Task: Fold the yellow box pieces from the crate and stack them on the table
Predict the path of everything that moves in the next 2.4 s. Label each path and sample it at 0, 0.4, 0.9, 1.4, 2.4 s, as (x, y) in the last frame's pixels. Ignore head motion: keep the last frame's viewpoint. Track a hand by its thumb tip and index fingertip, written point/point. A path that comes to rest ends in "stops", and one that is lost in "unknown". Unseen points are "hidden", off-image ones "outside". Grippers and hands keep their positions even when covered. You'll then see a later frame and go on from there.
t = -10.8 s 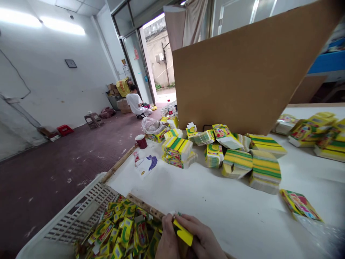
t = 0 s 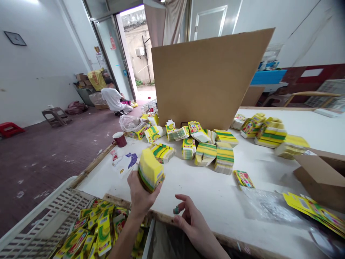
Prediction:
stack of flat yellow-green cartons: hidden (160, 177) (162, 179) (165, 193) (161, 193)
right hand: (175, 214)/(175, 199) (183, 217)/(181, 201) (188, 179)/(190, 173) (180, 193)/(179, 183) (174, 193)/(173, 189)

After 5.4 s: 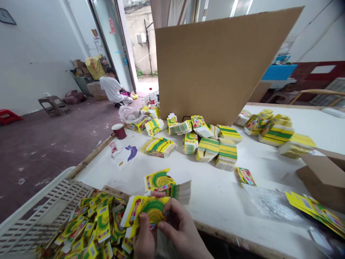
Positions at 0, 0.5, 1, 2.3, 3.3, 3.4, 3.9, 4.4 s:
yellow-green carton: (147, 212) (145, 211) (142, 211) (170, 219) (165, 229) (165, 221) (157, 228) (134, 222)
right hand: (158, 225)/(165, 218) (154, 232)/(161, 222) (154, 241)/(152, 217) (173, 207)/(161, 204) (170, 229)/(158, 205) (170, 224)/(162, 198) (170, 236)/(160, 231) (167, 210)/(168, 192)

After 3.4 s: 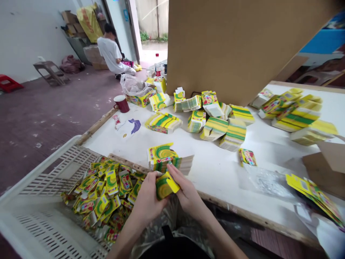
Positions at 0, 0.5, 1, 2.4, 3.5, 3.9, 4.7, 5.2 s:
yellow-green carton: (167, 186) (159, 190) (138, 184) (125, 180) (125, 180) (125, 180) hidden hidden
yellow-green carton: hidden hidden hidden (154, 178) (169, 191) (164, 189) (121, 179) hidden
yellow-green carton: hidden hidden hidden hidden hidden hidden (161, 151) (147, 183)
left hand: (167, 195)/(164, 175) (162, 201)/(159, 181) (140, 193)/(134, 176) (147, 180)/(152, 174) (171, 203)/(167, 178) (164, 198)/(162, 179) (129, 186)/(119, 176) (148, 185)/(161, 174)
right hand: (170, 189)/(165, 168) (170, 197)/(161, 193) (168, 177)/(170, 163) (160, 190)/(162, 182) (169, 184)/(163, 168) (169, 194)/(161, 182) (171, 157)/(172, 149) (164, 189)/(170, 184)

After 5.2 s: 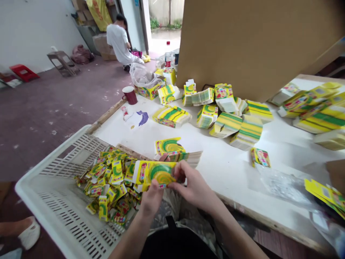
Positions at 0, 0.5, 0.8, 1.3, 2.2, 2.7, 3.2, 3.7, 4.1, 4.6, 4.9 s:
yellow-green carton: (155, 175) (165, 174) (166, 183) (178, 187) (168, 180) (117, 175) stops
yellow-green carton: hidden hidden hidden hidden hidden (172, 143) (145, 179) (162, 180) (170, 179) (174, 182) (167, 183)
left hand: (156, 176)/(168, 167) (162, 176)/(161, 173) (165, 206)/(164, 161) (177, 197)/(174, 175) (171, 191)/(164, 167) (150, 178)/(144, 169) (131, 179)/(150, 168) (143, 175)/(156, 167) (176, 193)/(167, 168) (174, 193)/(172, 174) (174, 195)/(176, 180)
right hand: (170, 181)/(177, 177) (178, 177)/(175, 177) (182, 183)/(172, 189) (178, 175)/(171, 162) (173, 189)/(171, 167) (179, 150)/(180, 147) (158, 202)/(164, 194) (182, 182)/(176, 183) (181, 181)/(192, 155) (183, 175)/(166, 167) (171, 190)/(165, 166)

